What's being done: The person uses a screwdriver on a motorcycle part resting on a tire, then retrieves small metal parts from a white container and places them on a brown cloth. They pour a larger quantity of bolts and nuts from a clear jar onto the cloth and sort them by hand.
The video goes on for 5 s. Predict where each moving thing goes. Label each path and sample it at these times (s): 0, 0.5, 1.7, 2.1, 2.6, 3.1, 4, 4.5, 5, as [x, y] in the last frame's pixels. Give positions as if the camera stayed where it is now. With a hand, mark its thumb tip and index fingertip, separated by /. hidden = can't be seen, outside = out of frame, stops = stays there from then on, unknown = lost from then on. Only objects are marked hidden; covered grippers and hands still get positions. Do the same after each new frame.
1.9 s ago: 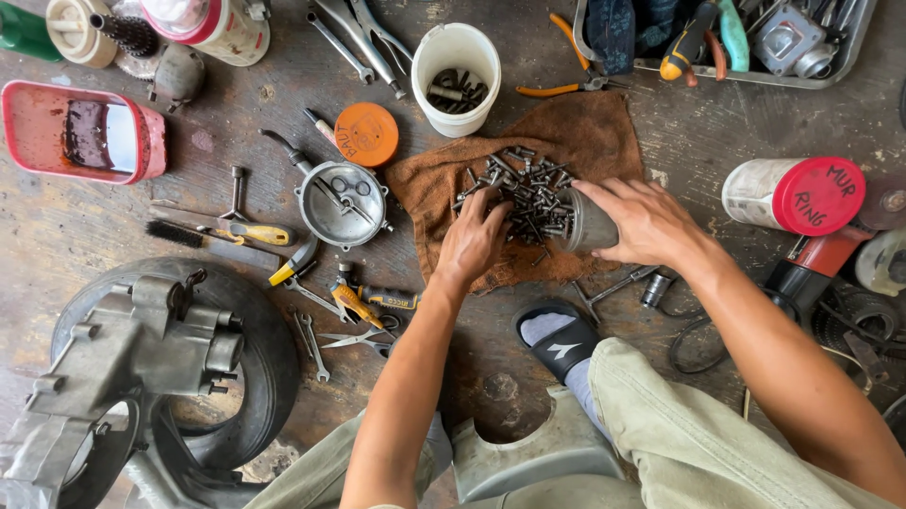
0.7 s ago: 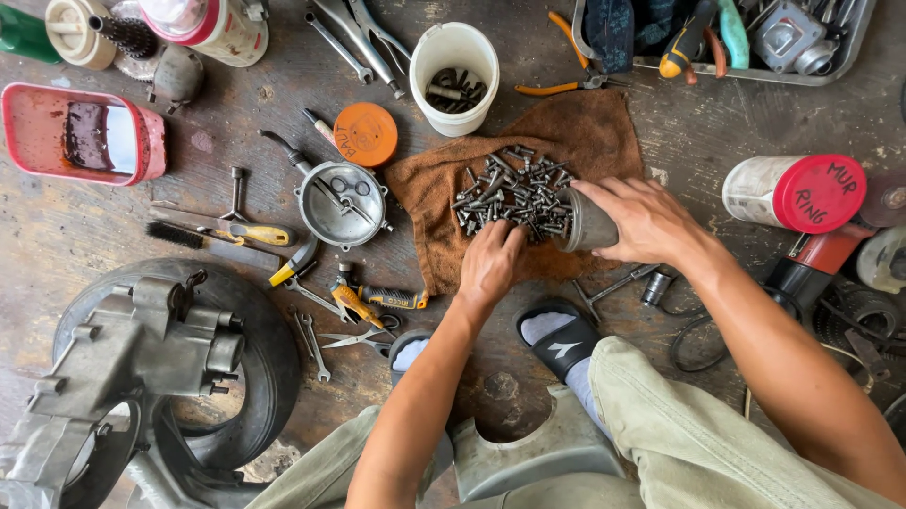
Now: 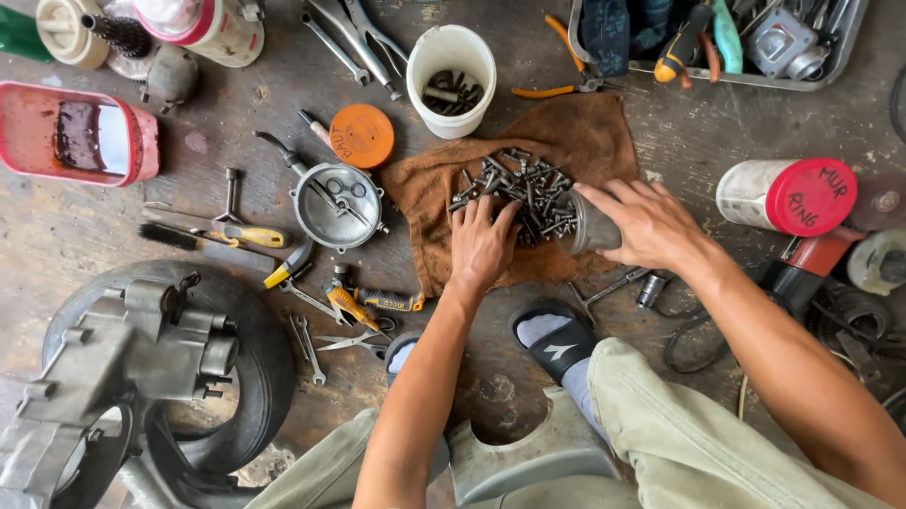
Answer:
left hand: [518, 227]/[516, 203] [528, 228]/[530, 227] [534, 228]/[537, 218] [542, 238]/[544, 239] [526, 228]/[527, 213] [521, 229]/[517, 208] [520, 218]/[513, 202] [540, 225]/[543, 203] [517, 215]/[514, 205]
right hand: [604, 252]/[583, 190] [608, 251]/[584, 188] [618, 246]/[589, 186] [613, 240]/[584, 187] [612, 233]/[581, 184] stops

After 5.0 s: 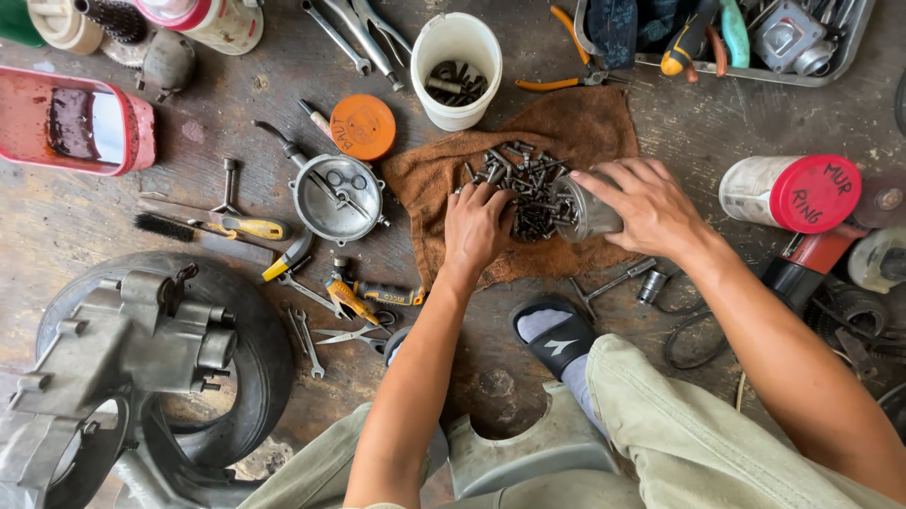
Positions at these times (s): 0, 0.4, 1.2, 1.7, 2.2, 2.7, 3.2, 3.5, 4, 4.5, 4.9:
left hand: [515, 208]/[512, 198] [508, 208]/[510, 198] [507, 211]/[510, 200] [533, 209]/[537, 194] [529, 208]/[529, 209] [520, 212]/[524, 201] [565, 229]/[572, 206] [548, 221]/[548, 225] [518, 235]/[518, 217] [526, 228]/[534, 230] [507, 220]/[524, 216]

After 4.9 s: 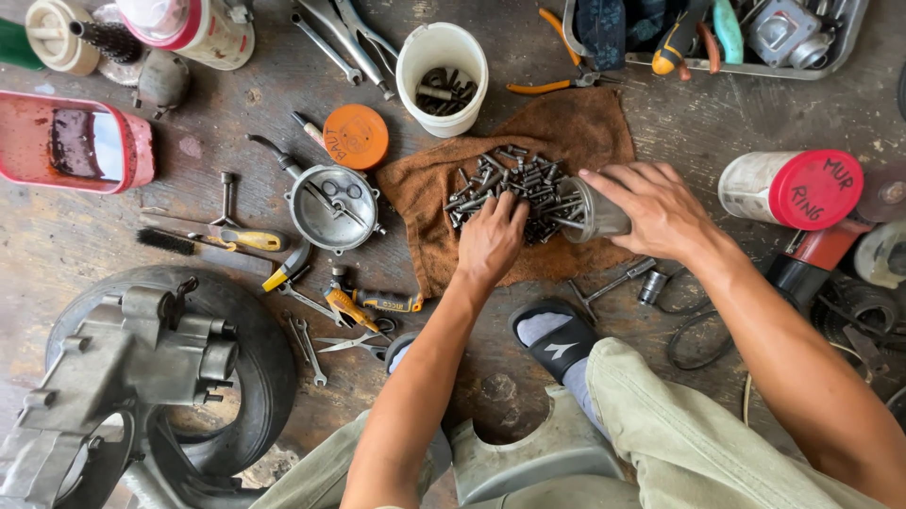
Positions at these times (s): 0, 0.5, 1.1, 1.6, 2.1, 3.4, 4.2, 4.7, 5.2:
left hand: [502, 221]/[518, 216] [505, 222]/[510, 193] [540, 221]/[543, 204] [533, 221]/[528, 221] [518, 220]/[499, 198] [542, 217]/[537, 198] [531, 224]/[519, 221] [523, 222]/[527, 225] [503, 226]/[516, 229]
right hand: [614, 233]/[584, 172] [617, 230]/[592, 173] [619, 231]/[594, 169] [626, 230]/[600, 164] [624, 231]/[599, 169] stops

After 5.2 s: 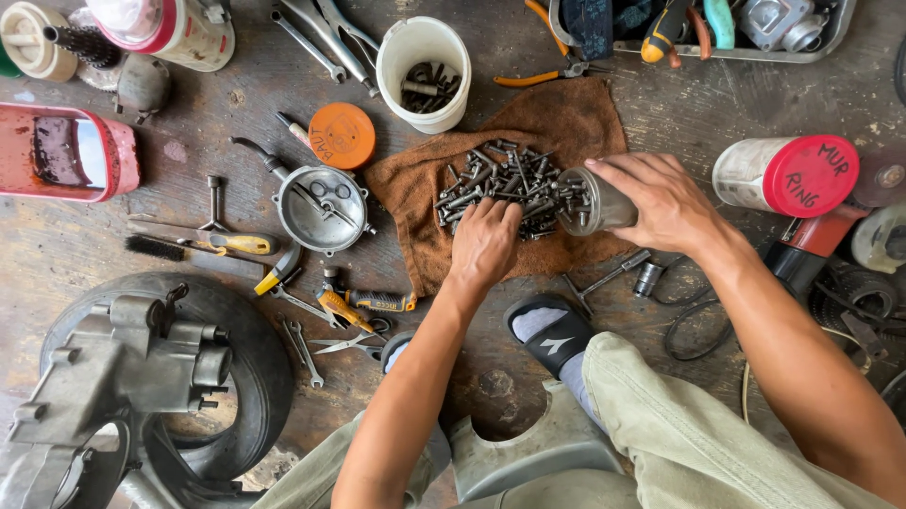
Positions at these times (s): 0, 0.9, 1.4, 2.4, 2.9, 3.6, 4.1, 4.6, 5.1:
clear plastic jar: [600, 199] [607, 201] [607, 200] [605, 200] [615, 196] [618, 199] [633, 195] stops
left hand: [499, 223]/[512, 226] [557, 207]/[586, 191] [541, 204]/[543, 194] [515, 199]/[515, 192] [511, 198]/[511, 188] [530, 205]/[531, 191] [524, 202]/[527, 190] [531, 209]/[530, 199] [552, 208]/[562, 198]
right hand: [615, 227]/[588, 162] [621, 231]/[598, 164] [623, 228]/[600, 163] [620, 226]/[594, 163] [630, 224]/[611, 156] [644, 229]/[615, 158] [648, 228]/[622, 157] [651, 230]/[628, 152] [646, 227]/[630, 162]

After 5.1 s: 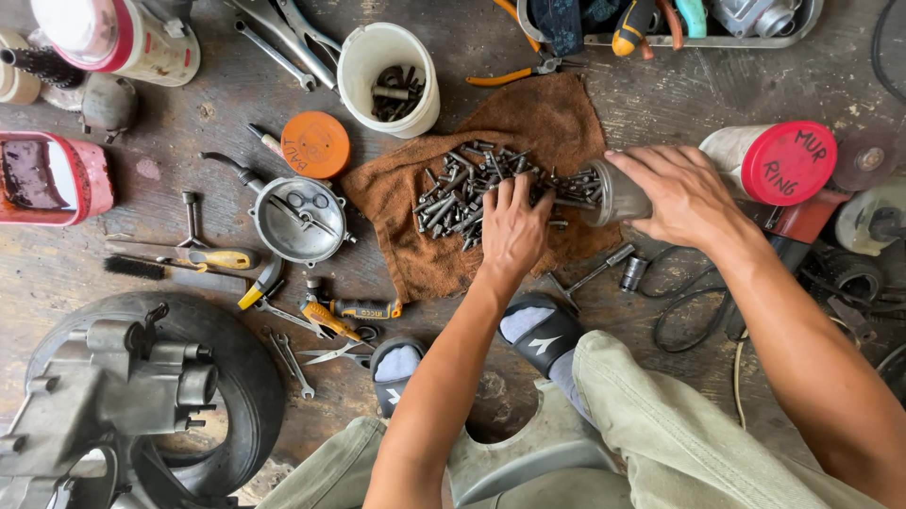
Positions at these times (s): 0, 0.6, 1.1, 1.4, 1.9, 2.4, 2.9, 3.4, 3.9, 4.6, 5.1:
clear plastic jar: [620, 191] [627, 195] [618, 191] [615, 171] [615, 172] [616, 175] [612, 181] [608, 172] [602, 170] [611, 199] [592, 233]
left hand: [538, 208]/[548, 198] [526, 219]/[532, 218] [523, 229]/[518, 209] [517, 226]/[517, 207] [516, 223]/[516, 204] [516, 225]/[516, 205] [557, 190]/[550, 167] [508, 193]/[503, 179] [530, 191]/[528, 163] [535, 181]/[575, 174] [540, 267]/[549, 234]
right hand: [632, 223]/[612, 158] [640, 230]/[625, 161] [637, 226]/[616, 145] [632, 209]/[608, 126] [633, 213]/[607, 133] [639, 210]/[605, 134] [641, 212]/[602, 139] [638, 204]/[597, 129] [632, 193]/[591, 128] [650, 225]/[598, 147] [656, 253]/[566, 192]

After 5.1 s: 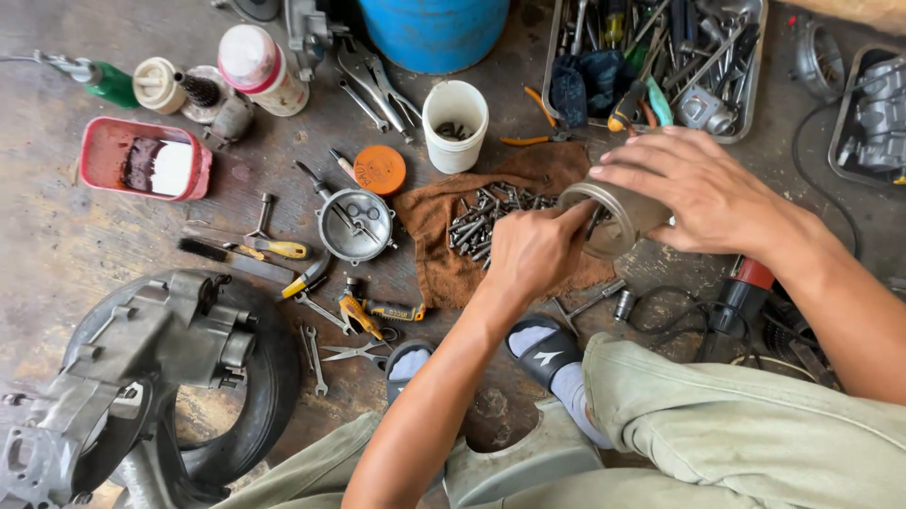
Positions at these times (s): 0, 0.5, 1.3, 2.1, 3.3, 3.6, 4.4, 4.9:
clear plastic jar: [617, 211] [613, 219] [611, 207] [636, 191] [636, 202] [636, 202] [621, 201] [604, 180]
left hand: [580, 224]/[589, 199] [574, 224]/[568, 234] [575, 221]/[585, 195] [537, 199]/[533, 198] [573, 203]/[563, 193] [574, 206]/[566, 195] [506, 197]/[507, 192] [515, 198]/[518, 194]
right hand: [664, 236]/[603, 169] [655, 245]/[594, 180] [647, 236]/[599, 163] [662, 228]/[635, 147] [669, 237]/[637, 157] [670, 234]/[637, 158] [634, 240]/[623, 162] [611, 207]/[612, 154]

